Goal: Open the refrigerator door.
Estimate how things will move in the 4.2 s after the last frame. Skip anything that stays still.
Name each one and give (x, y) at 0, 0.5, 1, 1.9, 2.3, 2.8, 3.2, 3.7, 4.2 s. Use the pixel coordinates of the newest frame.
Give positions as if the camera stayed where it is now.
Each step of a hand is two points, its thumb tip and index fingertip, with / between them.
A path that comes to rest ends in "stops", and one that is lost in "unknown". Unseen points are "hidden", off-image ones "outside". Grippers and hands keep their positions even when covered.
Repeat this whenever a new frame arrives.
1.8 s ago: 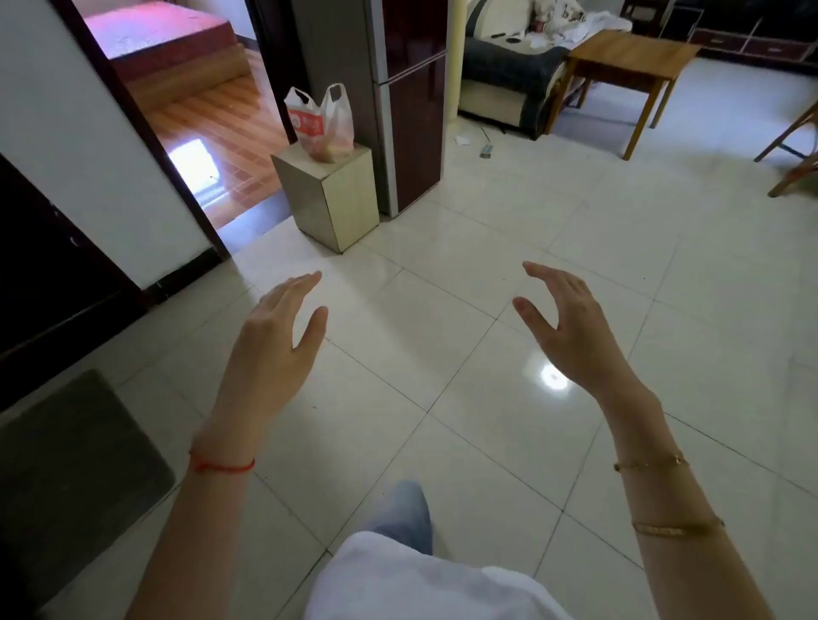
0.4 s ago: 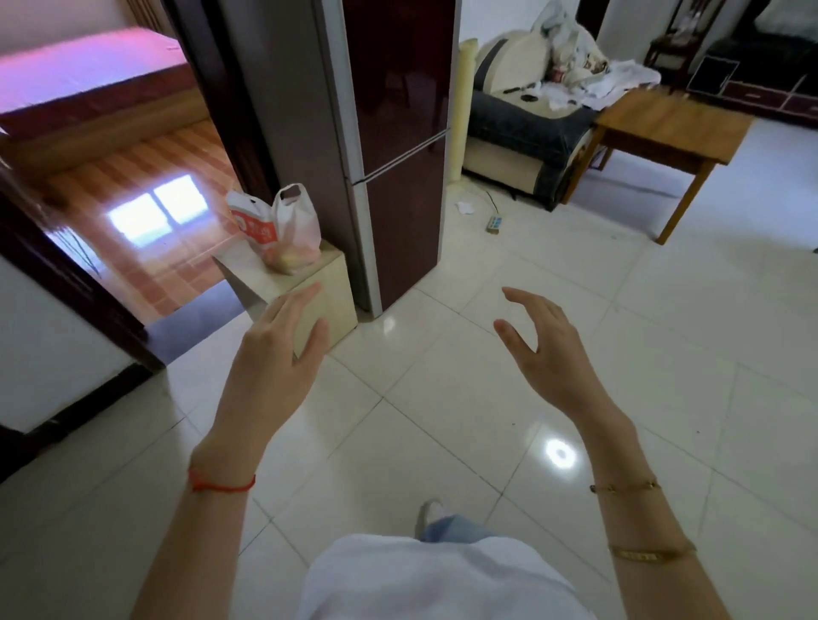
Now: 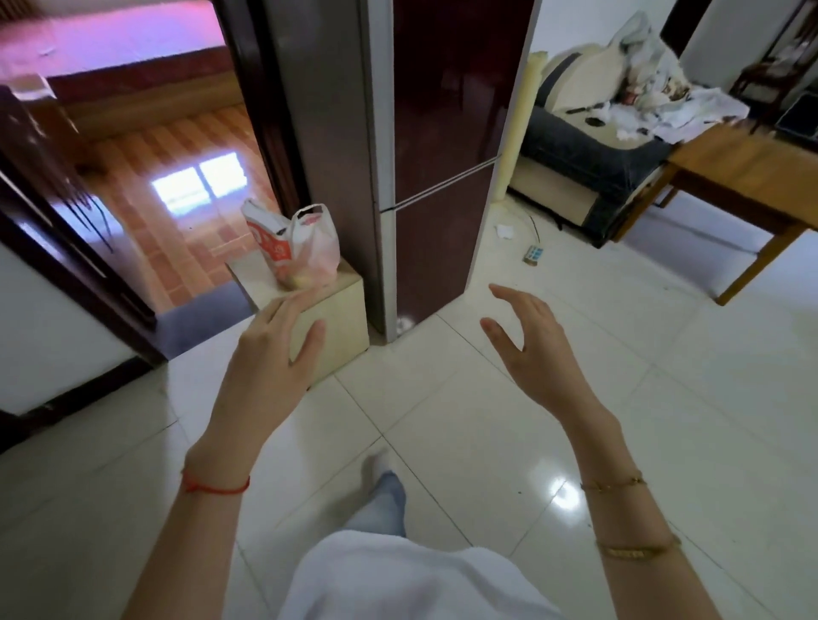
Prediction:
maroon upper refrigerator door: (447, 89) (447, 89) (447, 89) (447, 89) outside outside outside outside outside
left hand: (322, 328)/(315, 297) (339, 173)/(331, 154) (345, 150)/(338, 133) (377, 64)/(359, 49) (380, 71)/(366, 62) (399, 76)/(394, 73) (444, 46)/(434, 26) (506, 61)/(502, 29) (599, 78)/(607, 43)
right hand: (485, 320)/(491, 285) (439, 184)/(446, 167) (430, 154)/(435, 141) outside outside outside (462, 10)/outside (580, 26)/outside (709, 30)/outside

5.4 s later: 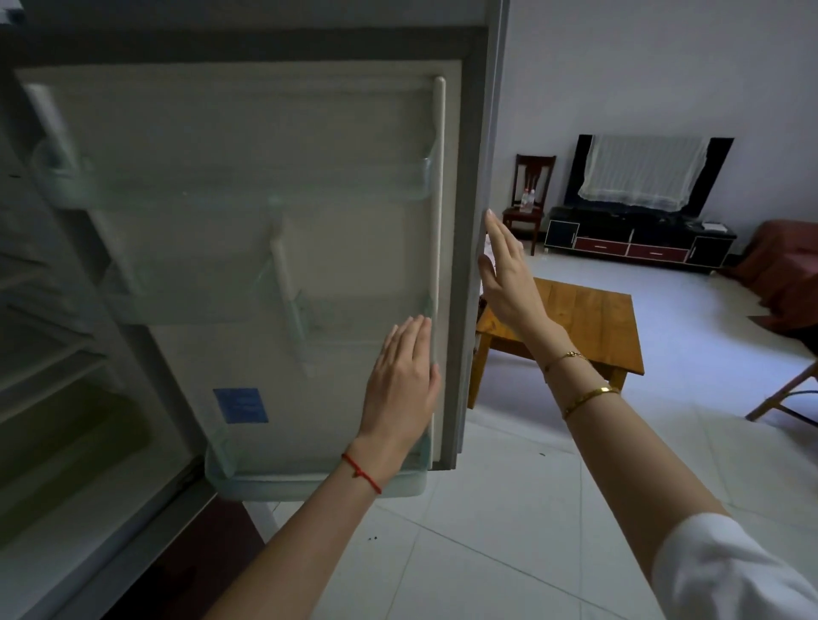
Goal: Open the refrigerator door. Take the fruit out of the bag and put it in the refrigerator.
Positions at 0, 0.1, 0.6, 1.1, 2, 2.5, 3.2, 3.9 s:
maroon upper refrigerator door: (288, 262) (289, 252) (305, 237) (325, 238) (366, 276) stops
left hand: (432, 362)/(424, 317) (436, 349)/(426, 307) (443, 302)/(426, 268) (444, 285)/(423, 256) (398, 446)/(356, 419) outside outside unknown
right hand: (482, 255)/(490, 213) (475, 241)/(483, 206) (454, 214)/(455, 190) (446, 205)/(445, 184) (456, 352)/(437, 315) (425, 504)/(391, 461) outside outside

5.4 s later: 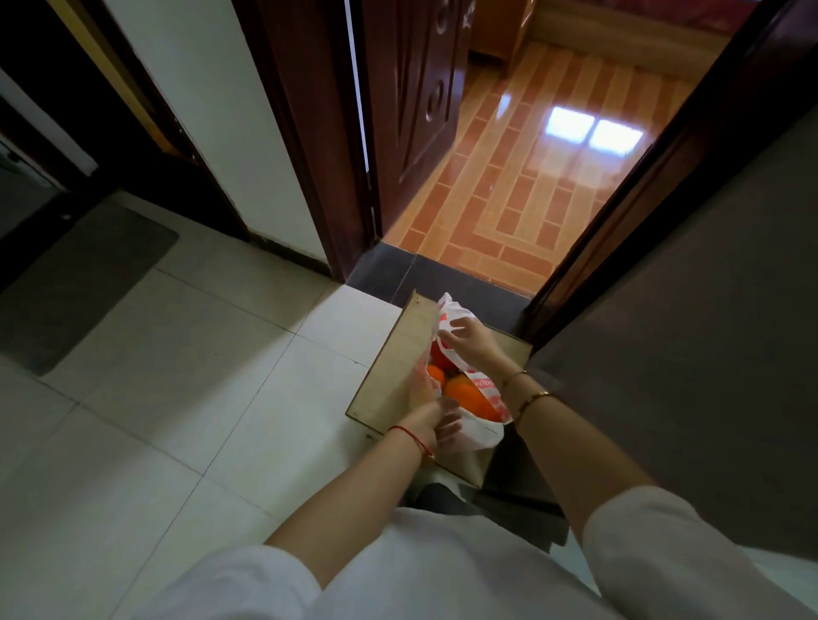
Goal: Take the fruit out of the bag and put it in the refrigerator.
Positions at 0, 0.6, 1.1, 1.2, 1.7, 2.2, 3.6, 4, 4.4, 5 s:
white and red plastic bag: (463, 384) (447, 394) (423, 463) (423, 486) outside outside outside outside outside outside
orange: hidden (438, 400) (396, 457) (394, 478) outside outside outside outside outside outside
small orange: hidden (418, 373) (397, 413) (401, 429) (434, 549) outside outside stops
orange: hidden (462, 418) (411, 496) (408, 521) outside outside outside stops
left hand: (461, 397)/(459, 410) (413, 378)/(407, 368) (367, 424)/(371, 393) (366, 452)/(367, 418) outside outside outside outside outside outside
right hand: (440, 328)/(449, 327) (492, 331)/(485, 322) (509, 419)/(503, 400) (514, 451)/(506, 427) outside outside outside outside outside outside

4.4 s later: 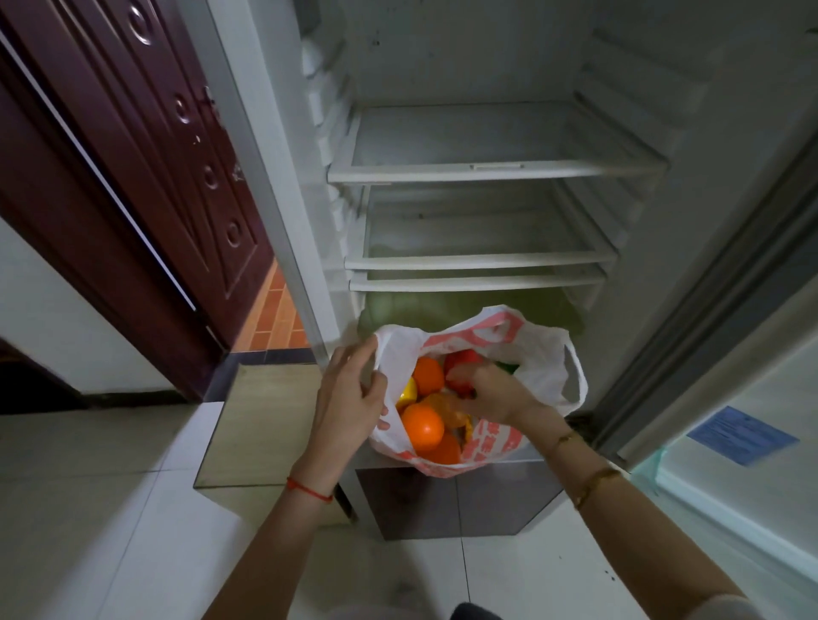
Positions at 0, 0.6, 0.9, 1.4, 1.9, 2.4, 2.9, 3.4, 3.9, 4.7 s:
white and red plastic bag: (467, 394) (476, 389) (479, 391) (474, 385) (465, 384) (459, 381) (470, 386) (472, 386) (473, 383) (449, 375)
orange: (421, 427) (420, 398) (444, 315) (453, 131) (389, 110) (385, 124) stops
brownish-yellow fruit: (444, 408) (444, 408) (444, 408) (444, 408) (444, 408) (444, 408) (444, 408) (436, 405) (425, 353) (386, 228)
left hand: (376, 367)/(372, 334) (380, 358)/(375, 323) (380, 341)/(378, 305) (386, 325)/(383, 291) (386, 317)/(384, 282) (380, 319)/(376, 283) (380, 334)/(382, 297) (377, 351)/(378, 313) (372, 340)/(378, 307) (372, 326)/(369, 290)
right hand: (444, 398)/(451, 393) (415, 422)/(422, 367) (441, 331)/(446, 282) (438, 167)/(477, 100) (370, 137)/(402, 80) (366, 152)/(407, 108) (428, 323)/(440, 337) (439, 402)/(436, 380) (430, 371)/(435, 330) (368, 223)/(404, 207)

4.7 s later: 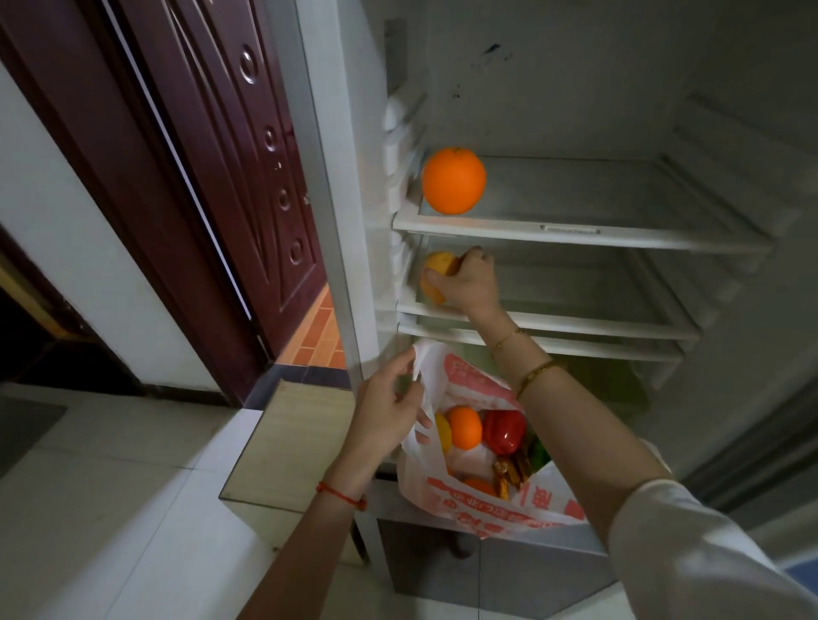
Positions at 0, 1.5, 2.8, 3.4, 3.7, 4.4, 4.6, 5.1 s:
white and red plastic bag: (492, 447) (518, 452) (516, 453) (519, 463) (526, 470) (527, 475) (524, 467) (525, 460)
small orange: (463, 427) (468, 434) (519, 187) stops
orange: (478, 487) (478, 487) (478, 487) (478, 487) (478, 487) (470, 474) (488, 410) (586, 248)
left hand: (416, 380)/(418, 341) (428, 385)/(430, 344) (435, 369)/(440, 337) (433, 387)/(439, 348) (437, 418)/(446, 378) (438, 420)/(437, 379) (438, 399)/(445, 359) (452, 371)/(457, 334)
right hand: (425, 270)/(464, 257) (456, 457)/(465, 402) (504, 193)/(550, 144) (488, 339)/(495, 343) (470, 478)/(475, 460) (452, 496)/(463, 432) (477, 442)/(495, 386) (564, 274)/(618, 233)

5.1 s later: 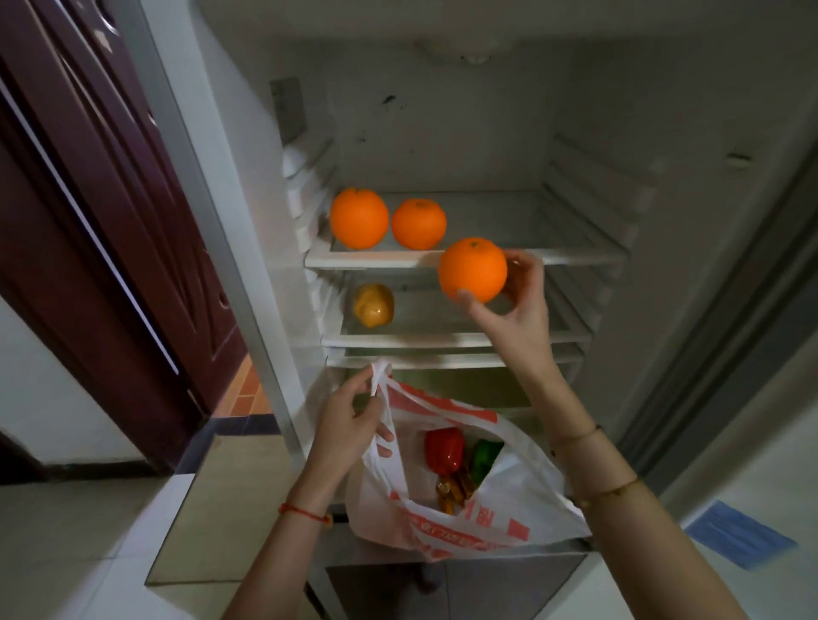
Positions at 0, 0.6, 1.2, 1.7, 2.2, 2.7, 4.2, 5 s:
orange: (473, 270) (478, 218) stops
orange: (393, 510) (393, 510) (393, 510) (387, 501) (402, 466) (465, 358) (532, 216) (532, 216)
left hand: (377, 397)/(379, 361) (371, 393)/(373, 358) (351, 431)/(355, 387) (349, 452)/(349, 414) (363, 430)/(364, 388) (395, 395)/(398, 356) (361, 403)/(362, 370) (342, 420)/(344, 381)
right hand: (460, 295)/(500, 254) (456, 229)/(496, 199) (417, 427)/(423, 434) (413, 532)/(397, 494) (389, 496)/(399, 437) (466, 369)/(475, 330) (419, 423)/(423, 436) (386, 482)/(374, 444)

